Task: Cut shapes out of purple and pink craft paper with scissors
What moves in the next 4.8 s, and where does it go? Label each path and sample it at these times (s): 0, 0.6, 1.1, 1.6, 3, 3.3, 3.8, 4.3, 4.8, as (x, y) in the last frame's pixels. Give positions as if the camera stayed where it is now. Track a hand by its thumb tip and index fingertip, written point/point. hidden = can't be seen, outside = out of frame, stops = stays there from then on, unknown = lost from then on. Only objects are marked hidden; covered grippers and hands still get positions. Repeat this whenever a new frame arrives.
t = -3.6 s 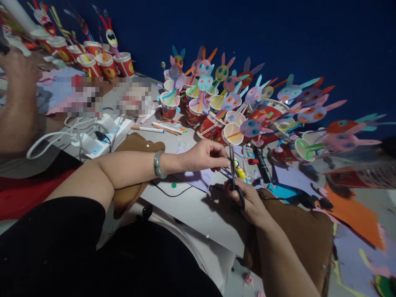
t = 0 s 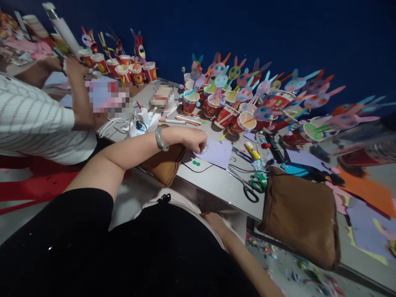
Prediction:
black-handled scissors: (244, 185) (244, 185) (244, 185) (244, 185) (249, 188) (252, 179) (284, 147) (264, 149) (264, 150)
small green paper circle: (198, 163) (198, 163) (198, 163) (198, 163) (201, 169) (258, 141) (251, 128) (249, 131) (247, 132)
left hand: (196, 152)/(200, 155) (197, 160)/(201, 164) (199, 161)/(198, 164) (198, 156)/(200, 159) (200, 165)/(202, 168) (256, 142)/(252, 138) (253, 131)/(246, 128) (250, 133)/(244, 130) (248, 133)/(244, 130)

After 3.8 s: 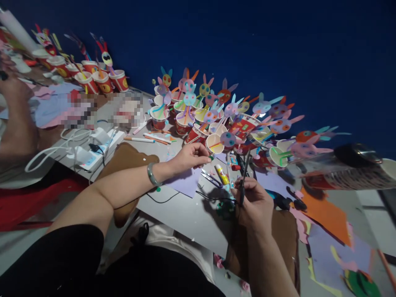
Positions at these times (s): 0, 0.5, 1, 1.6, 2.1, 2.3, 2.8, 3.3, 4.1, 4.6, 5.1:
black-handled scissors: (244, 178) (226, 178) (226, 180) (227, 182) (221, 184) (216, 184) (215, 185) (215, 185) (215, 186) (215, 185) (221, 183)
small green paper circle: (212, 157) (209, 160) (209, 160) (210, 165) (210, 167) stops
left hand: (213, 160)/(207, 156) (210, 162)/(206, 157) (209, 161)/(206, 157) (209, 162)/(207, 163) (210, 167)/(206, 164) stops
right hand: (234, 187)/(240, 189) (216, 184)/(218, 185) (213, 188)/(219, 187) (215, 192)/(219, 192) (210, 192)/(218, 194) (210, 196)/(215, 197) (207, 196)/(216, 200) (209, 197)/(218, 201) (207, 197)/(218, 201) (210, 197)/(217, 201) (214, 193)/(219, 198)

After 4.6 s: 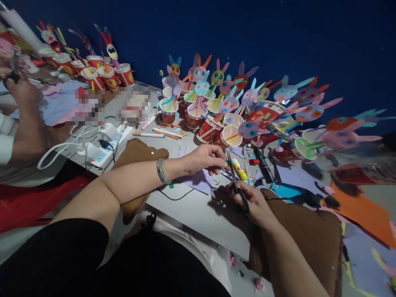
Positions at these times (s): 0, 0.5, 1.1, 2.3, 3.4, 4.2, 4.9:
left hand: (230, 165)/(224, 160) (230, 164)/(224, 159) (228, 162)/(225, 159) (229, 163)/(226, 161) (229, 165)/(225, 162) (234, 169)/(226, 165) (232, 173)/(226, 168)

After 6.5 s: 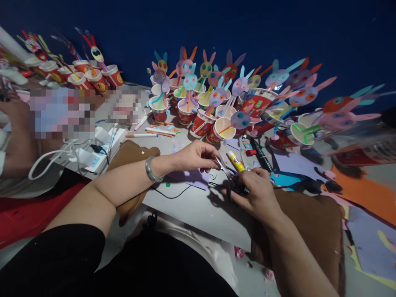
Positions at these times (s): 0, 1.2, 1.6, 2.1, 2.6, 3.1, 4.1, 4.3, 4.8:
black-handled scissors: (228, 176) (229, 176) (230, 176) (230, 175) (245, 172) (241, 170) (234, 176) (232, 176) (229, 175)
small green paper circle: (220, 165) (219, 164) (219, 163) (219, 160) (217, 152) (216, 152) (217, 155) stops
left hand: (223, 169)/(221, 165) (218, 167)/(218, 163) (217, 166)/(217, 163) (218, 163)/(215, 159) (217, 149)/(216, 150) (217, 152)/(215, 151) (217, 157)/(214, 145) (217, 157)/(213, 145) (217, 157)/(211, 147)
right hand: (226, 186)/(241, 190) (228, 186)/(242, 191) (229, 186)/(242, 191) (229, 185)/(243, 191) (238, 178)/(250, 185) (232, 180)/(247, 186) (227, 185)/(239, 192) (224, 185)/(236, 194) (222, 186)/(233, 194)

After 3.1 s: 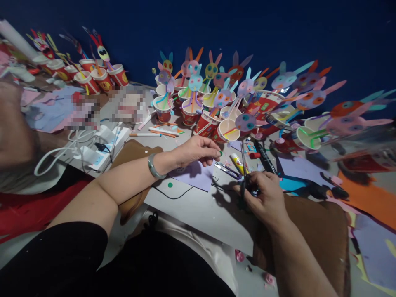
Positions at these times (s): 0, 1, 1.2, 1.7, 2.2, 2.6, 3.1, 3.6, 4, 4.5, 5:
black-handled scissors: (244, 173) (238, 179) (235, 178) (232, 178) (231, 177) (231, 177) (231, 177) (231, 176) (230, 176) (230, 175) (249, 171)
right hand: (236, 183)/(251, 189) (230, 187)/(242, 195) (227, 187)/(239, 196) (225, 188)/(236, 197) (225, 188)/(235, 198) (225, 189)/(236, 198) (225, 189)/(236, 198) (225, 188)/(237, 198) (224, 188)/(235, 198) (227, 187)/(232, 197) (238, 178)/(241, 185)

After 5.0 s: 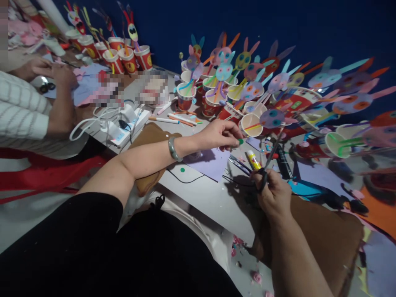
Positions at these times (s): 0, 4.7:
small green paper circle: (241, 141) (185, 168)
left hand: (240, 143)/(240, 140) (191, 154)/(196, 148)

